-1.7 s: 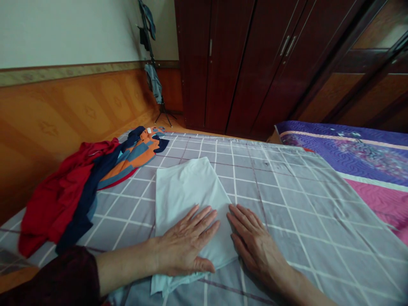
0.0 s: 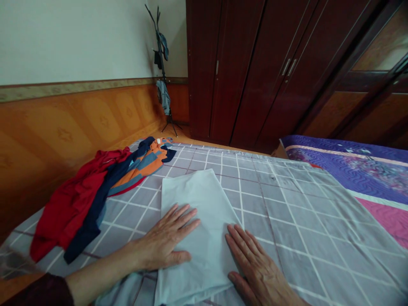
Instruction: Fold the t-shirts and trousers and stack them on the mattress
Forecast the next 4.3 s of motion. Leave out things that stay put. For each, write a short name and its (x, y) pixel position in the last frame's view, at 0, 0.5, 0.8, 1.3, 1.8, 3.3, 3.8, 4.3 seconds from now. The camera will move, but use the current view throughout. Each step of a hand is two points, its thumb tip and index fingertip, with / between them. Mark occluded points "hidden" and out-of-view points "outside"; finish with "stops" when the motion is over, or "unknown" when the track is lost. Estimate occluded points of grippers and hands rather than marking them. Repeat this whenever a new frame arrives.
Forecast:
left hand: (188, 265)/(201, 225) outside/(192, 261) outside/(171, 297) (165, 278)/(166, 279) (161, 291)/(173, 288) outside (190, 182)/(185, 177) (200, 181)/(198, 181)
right hand: (235, 271)/(226, 238) (244, 239)/(242, 227) (244, 250)/(245, 242) (210, 288)/(203, 274) (211, 277)/(200, 265) (255, 257)/(257, 258) (246, 254)/(244, 247) (255, 259)/(244, 254)

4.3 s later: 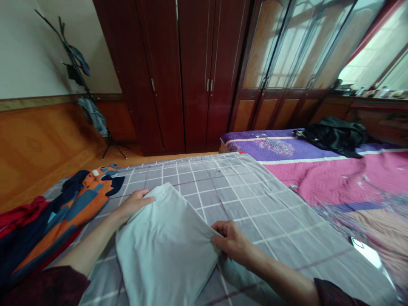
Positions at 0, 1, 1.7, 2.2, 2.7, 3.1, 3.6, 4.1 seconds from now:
pale blue folded garment: (167, 247) (255, 198) (254, 193) (246, 202) stops
left hand: (157, 198)/(156, 199) (243, 189)/(244, 183) (241, 223)/(243, 221) (245, 205)/(237, 185) (245, 206)/(233, 183) (235, 193)/(226, 177) (229, 190)/(222, 175) (244, 219)/(242, 190)
right hand: (215, 242)/(208, 243) (294, 210)/(287, 206) (297, 211)/(290, 206) (246, 195)/(244, 185) (230, 175)/(231, 168) (222, 170)/(223, 162) (260, 193)/(265, 182) (262, 216)/(262, 202)

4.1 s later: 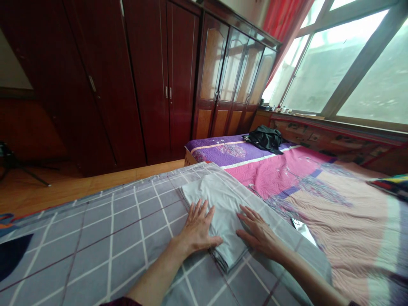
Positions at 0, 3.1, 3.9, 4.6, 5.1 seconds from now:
right hand: (238, 230)/(235, 214) (132, 260)/(128, 247) (132, 267)/(129, 248) (132, 268)/(128, 251) (132, 267)/(128, 251)

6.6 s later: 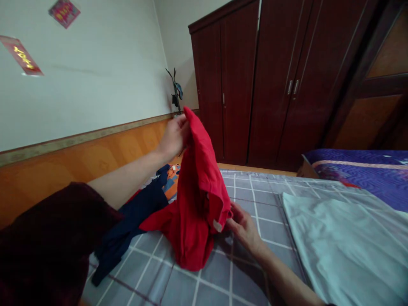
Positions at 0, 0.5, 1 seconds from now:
red t-shirt: (196, 200) (194, 219) (180, 212)
left hand: (197, 121)/(198, 127) (212, 234)/(215, 199) (170, 183)/(180, 165)
right hand: (223, 214)/(223, 205) (210, 222)/(206, 229) (228, 216)/(216, 200)

